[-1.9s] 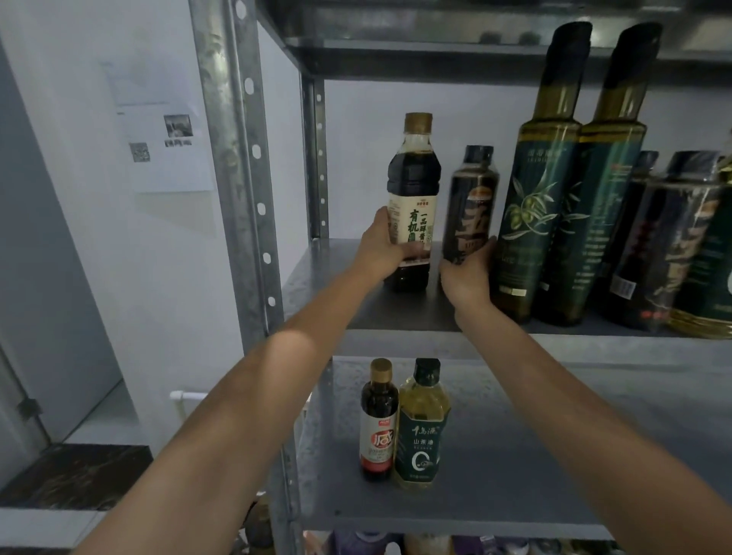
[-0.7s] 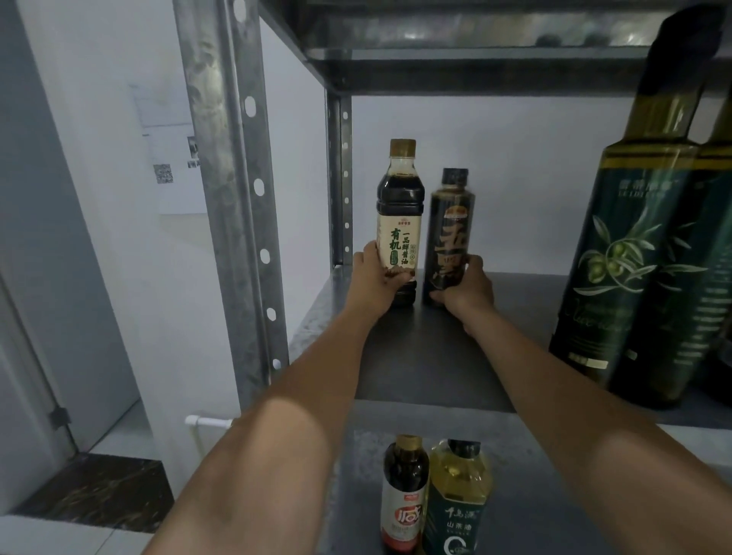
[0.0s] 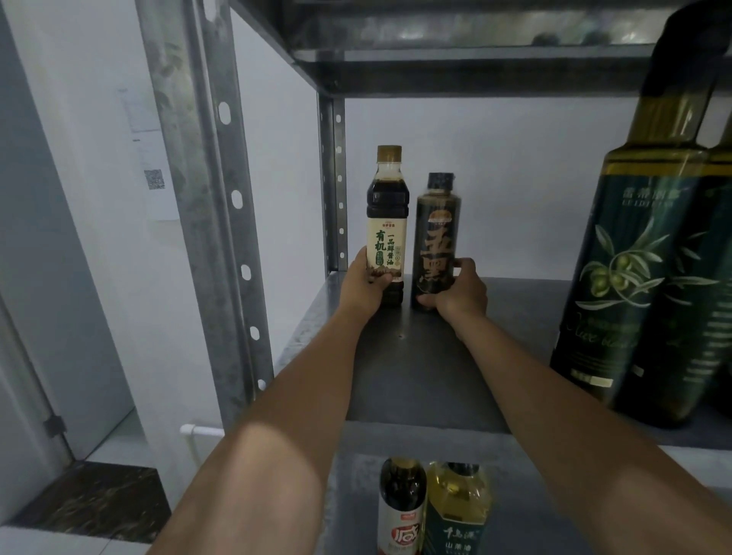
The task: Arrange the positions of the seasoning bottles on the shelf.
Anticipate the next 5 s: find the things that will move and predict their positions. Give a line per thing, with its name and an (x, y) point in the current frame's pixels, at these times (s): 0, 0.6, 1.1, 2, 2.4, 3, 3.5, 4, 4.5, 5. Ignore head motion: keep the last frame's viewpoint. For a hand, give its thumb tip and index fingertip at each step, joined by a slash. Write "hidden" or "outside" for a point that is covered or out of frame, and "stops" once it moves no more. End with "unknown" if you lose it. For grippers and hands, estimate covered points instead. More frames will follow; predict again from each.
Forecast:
tall green olive oil bottle: (629, 223) (629, 223) (618, 234) (563, 229) (557, 230) (558, 230) (549, 228) (528, 218) (501, 209) (500, 206)
tall green olive oil bottle: (703, 252) (703, 252) (696, 238) (645, 236) (640, 238) (639, 237) (633, 236) (595, 225) (550, 211) (541, 207)
left hand: (387, 277)/(379, 251) (457, 350)/(442, 333) (641, 357)/(565, 303) (570, 345)/(527, 279) (568, 346)/(526, 286) (557, 332)/(511, 273) (544, 325)/(518, 278) (525, 310)/(501, 265) (496, 295)/(474, 279) (491, 290)/(468, 280)
right hand: (418, 296)/(452, 265) (663, 394)/outside (622, 378)/(678, 326) (586, 376)/(612, 313) (609, 383)/(607, 331) (602, 376)/(611, 329) (592, 371)/(606, 323) (556, 344)/(573, 291) (524, 304)/(541, 269) (515, 294)/(535, 263)

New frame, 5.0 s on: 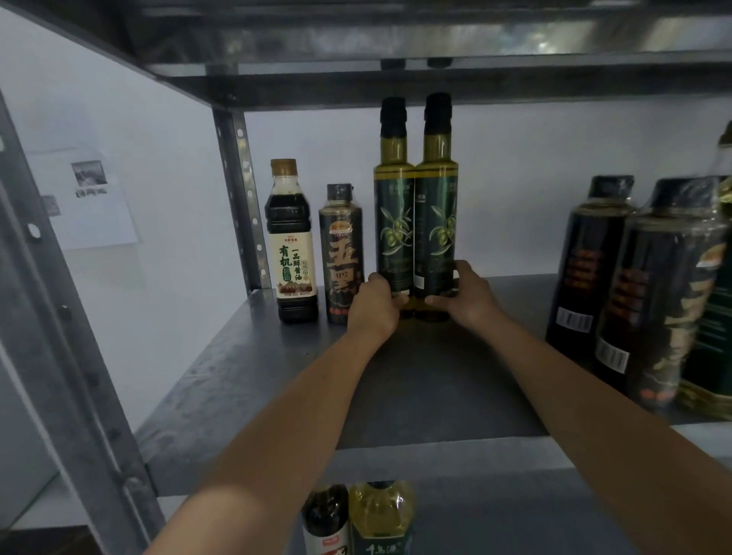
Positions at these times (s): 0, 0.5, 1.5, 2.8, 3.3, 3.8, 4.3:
dark bottle with orange characters: (658, 293) (658, 293) (624, 295) (289, 274) stops
camellia oil bottle with green label: (713, 315) (713, 315) outside (349, 257) stops
left hand: (402, 295)/(382, 288) (451, 353)/(440, 351) (649, 377)/(593, 318) (305, 332)/(283, 296) (303, 328)/(285, 299) (356, 405)/(342, 374) (619, 377)/(519, 317)
right hand: (426, 297)/(444, 265) (527, 385)/(521, 378) (679, 386)/(705, 322) (323, 340)/(379, 286) (335, 349)/(378, 286) (473, 404)/(454, 376) (707, 376)/(716, 312)

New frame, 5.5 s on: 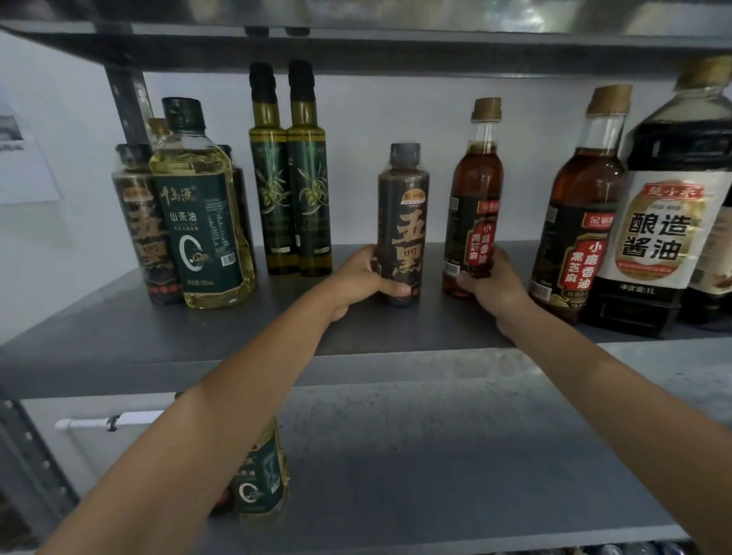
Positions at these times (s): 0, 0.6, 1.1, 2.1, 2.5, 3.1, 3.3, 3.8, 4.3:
dark bottle with orange characters: (401, 224) (386, 225) (361, 212) (362, 207) stops
sesame oil bottle with red label: (474, 206) (433, 209) (401, 198) (398, 192) (410, 193) stops
sesame oil bottle with red label: (578, 215) (578, 215) (578, 215) (578, 215) (578, 215) (579, 214) (573, 215) (484, 213) (397, 211)
large soy sauce bottle with white label: (666, 206) (666, 206) (666, 206) (666, 206) (666, 206) (661, 206) (658, 207) (650, 206) (548, 198)
left hand: (411, 293)/(398, 257) (396, 280)/(379, 246) (372, 261)/(362, 245) (366, 253)/(351, 241) (371, 284)/(355, 275) (594, 308)/(547, 260) (589, 293)/(548, 260) (498, 289)/(472, 255) (414, 287)/(384, 239)
right hand: (456, 276)/(477, 244) (424, 292)/(435, 258) (394, 269)/(415, 241) (390, 254)/(405, 233) (397, 281)/(408, 270) (628, 300)/(672, 263) (617, 302)/(640, 269) (615, 304)/(626, 271) (524, 295)/(532, 260)

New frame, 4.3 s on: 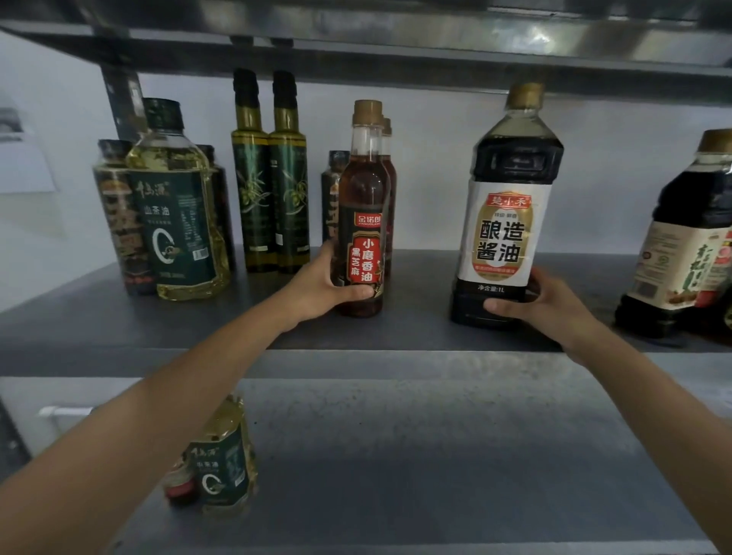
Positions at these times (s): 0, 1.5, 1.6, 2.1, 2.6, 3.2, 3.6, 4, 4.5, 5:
sesame oil bottle with red label: (364, 215) (244, 210) (244, 210) (231, 208) (220, 208) stops
large soy sauce bottle with white label: (507, 209) (320, 202) (320, 201) (318, 200) (298, 200) (277, 197) stops
square soy sauce bottle with cream label: (684, 237) (684, 237) (684, 237) (684, 237) (684, 237) (684, 237) (684, 237) (684, 237) (710, 239) (698, 239)
left hand: (376, 289)/(354, 242) (262, 285)/(253, 241) (261, 285)/(253, 241) (251, 282)/(242, 243) (242, 282)/(235, 248) (206, 303)/(206, 310) (327, 374)/(309, 357) (549, 370)/(506, 355) (700, 311)/(648, 261) (678, 307)/(640, 269)
right hand: (483, 302)/(496, 269) (303, 296)/(325, 257) (302, 296)/(324, 257) (302, 294)/(322, 259) (282, 291)/(309, 254) (297, 313)/(317, 286) (380, 367)/(396, 341) (628, 367)/(623, 348) outside (715, 318)/(729, 300)

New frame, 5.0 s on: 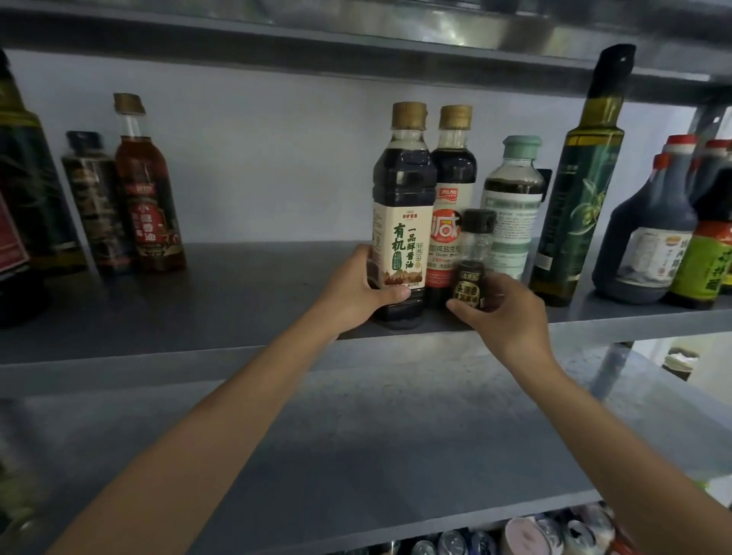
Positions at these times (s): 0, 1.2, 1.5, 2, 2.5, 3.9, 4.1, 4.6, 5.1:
square soy sauce bottle with cream label: (403, 217) (42, 198) (54, 199) (70, 200) (57, 201) (51, 212) stops
small bottle with black cap: (471, 266) (200, 246) (192, 232) (203, 222) hidden (191, 222) stops
left hand: (411, 289)/(390, 252) (108, 289)/(115, 246) (111, 287)/(116, 245) (113, 288)/(118, 247) (24, 326)/(60, 309) (280, 364)/(261, 329) (385, 350)/(352, 326) (466, 298)/(428, 263) (460, 277)/(433, 250)
right hand: (448, 297)/(468, 278) (192, 284)/(210, 262) (179, 269)/(199, 254) (187, 256)/(206, 250) (111, 294)/(133, 231) (317, 351)/(328, 315) (456, 344)/(446, 312) (490, 287)/(509, 261) (479, 287)/(482, 259)

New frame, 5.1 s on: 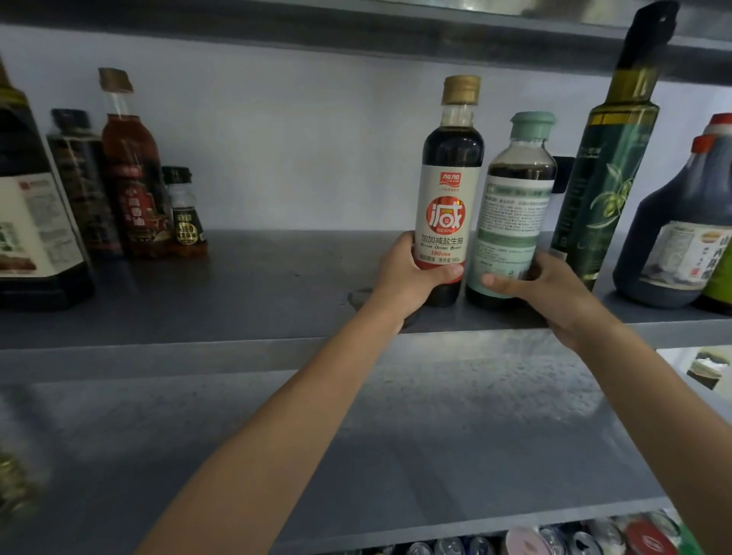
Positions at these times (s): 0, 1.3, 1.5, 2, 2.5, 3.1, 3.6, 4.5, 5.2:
soy sauce bottle with red circle label: (447, 195) (150, 187) (141, 186) (115, 186) (106, 186) (100, 185) (83, 184) (72, 181) (81, 185)
sauce bottle with mint green cap: (512, 212) (218, 201) (200, 200) (184, 200) (180, 201) (159, 206) (156, 202) (159, 204) (163, 206)
left hand: (460, 272)/(433, 242) (193, 271)/(191, 232) (184, 272)/(183, 233) (160, 267)/(149, 221) (158, 273)/(143, 226) (159, 275)/(123, 218) (147, 266)/(94, 219) (135, 274)/(82, 214) (198, 334)/(184, 336)
right hand: (481, 283)/(487, 253) (199, 282)/(238, 244) (190, 283)/(223, 243) (181, 290)/(230, 248) (178, 292)/(213, 245) (141, 297)/(200, 234) (146, 287)/(204, 233) (140, 282)/(199, 235) (298, 330)/(329, 319)

